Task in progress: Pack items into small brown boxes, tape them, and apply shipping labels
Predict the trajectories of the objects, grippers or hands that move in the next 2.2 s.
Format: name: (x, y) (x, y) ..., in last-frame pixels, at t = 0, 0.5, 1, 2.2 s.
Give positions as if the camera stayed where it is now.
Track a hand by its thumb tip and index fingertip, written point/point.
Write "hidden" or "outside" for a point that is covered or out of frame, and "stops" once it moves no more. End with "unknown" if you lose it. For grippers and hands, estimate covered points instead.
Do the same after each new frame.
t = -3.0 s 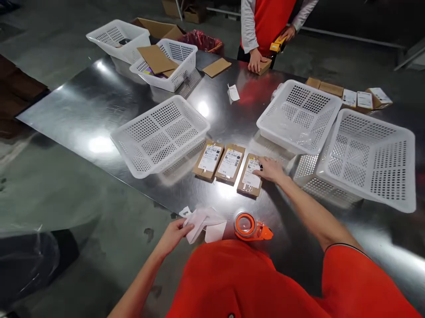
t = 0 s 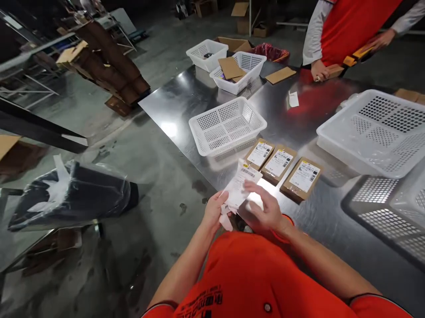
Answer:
crumpled white label backing paper: (226, 220) (232, 231) (231, 241) (80, 239)
white paper slip with barcode and yellow corner: (240, 185) (239, 193) (243, 200) (59, 225)
left hand: (231, 191)/(233, 192) (235, 206)/(234, 198) (237, 210)/(231, 222) (67, 226)/(80, 232)
right hand: (252, 199)/(247, 187) (249, 176)/(251, 182) (248, 178)/(247, 179) (60, 238)/(77, 237)

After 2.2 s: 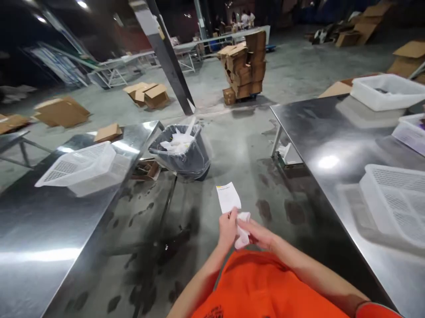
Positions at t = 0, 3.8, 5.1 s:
crumpled white label backing paper: (243, 230) hidden (273, 132)
white paper slip with barcode and yellow corner: (228, 198) (327, 155) (298, 137)
white basket with rubber bands and slips: (387, 91) (351, 90) (335, 103)
left hand: (238, 206)/(240, 218) (326, 103)/(330, 105) (288, 134)/(287, 138)
right hand: (237, 219)/(229, 218) (336, 124)/(332, 131) (317, 108)/(319, 111)

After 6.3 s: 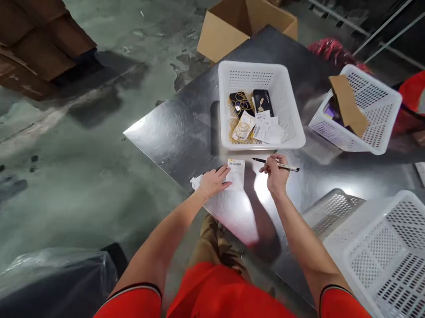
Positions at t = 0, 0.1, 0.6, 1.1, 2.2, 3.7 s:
black and white pen: (276, 165) (258, 174) (248, 190) (247, 191) (255, 187) (254, 187)
right hand: (268, 157)/(270, 157) (252, 168)/(252, 164) (236, 184)/(238, 188) (235, 185)/(237, 189) (245, 180)/(246, 178) (244, 179)/(247, 175)

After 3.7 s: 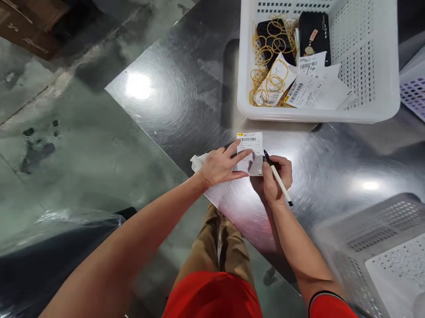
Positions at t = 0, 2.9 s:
left hand: (247, 174)/(249, 151) outside
right hand: (265, 164)/(269, 159) outside

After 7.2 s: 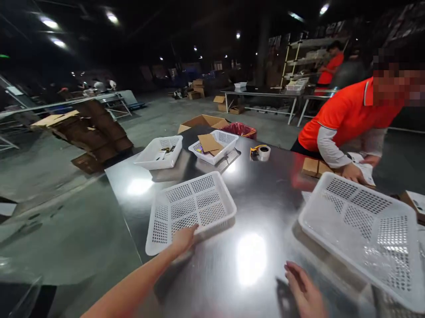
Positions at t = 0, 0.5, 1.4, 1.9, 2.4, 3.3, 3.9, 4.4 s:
empty white perforated basket: (189, 210) (169, 188) stops
white basket with purple packets: (214, 147) (214, 147) (252, 182) (261, 187) (261, 187) (261, 185) (259, 187) (259, 191)
small foldable brown cardboard box: (210, 143) (210, 143) (253, 175) (277, 168) (267, 168) (249, 168) (249, 168) (252, 171)
left hand: (198, 234)/(203, 222) (203, 176)/(203, 167) (249, 194)/(262, 187) (263, 169)/(264, 168) unknown

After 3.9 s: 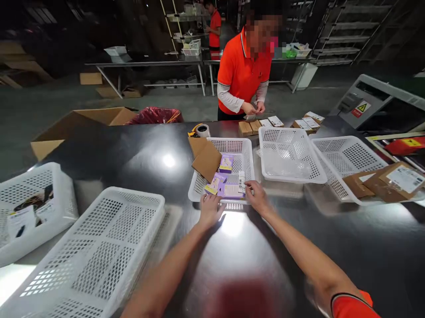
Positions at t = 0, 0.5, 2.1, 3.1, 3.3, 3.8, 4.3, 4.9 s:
small foldable brown cardboard box: (207, 161) (211, 160) (217, 227) (214, 281) (217, 281) (216, 280) (214, 284) (212, 279)
left hand: (221, 205)/(223, 201) (197, 166)/(195, 165) (197, 215)/(190, 211) (191, 258)/(192, 265) (207, 279)/(208, 268) (197, 274)/(203, 264) unknown
right hand: (248, 187)/(244, 185) (223, 207)/(220, 202) unknown

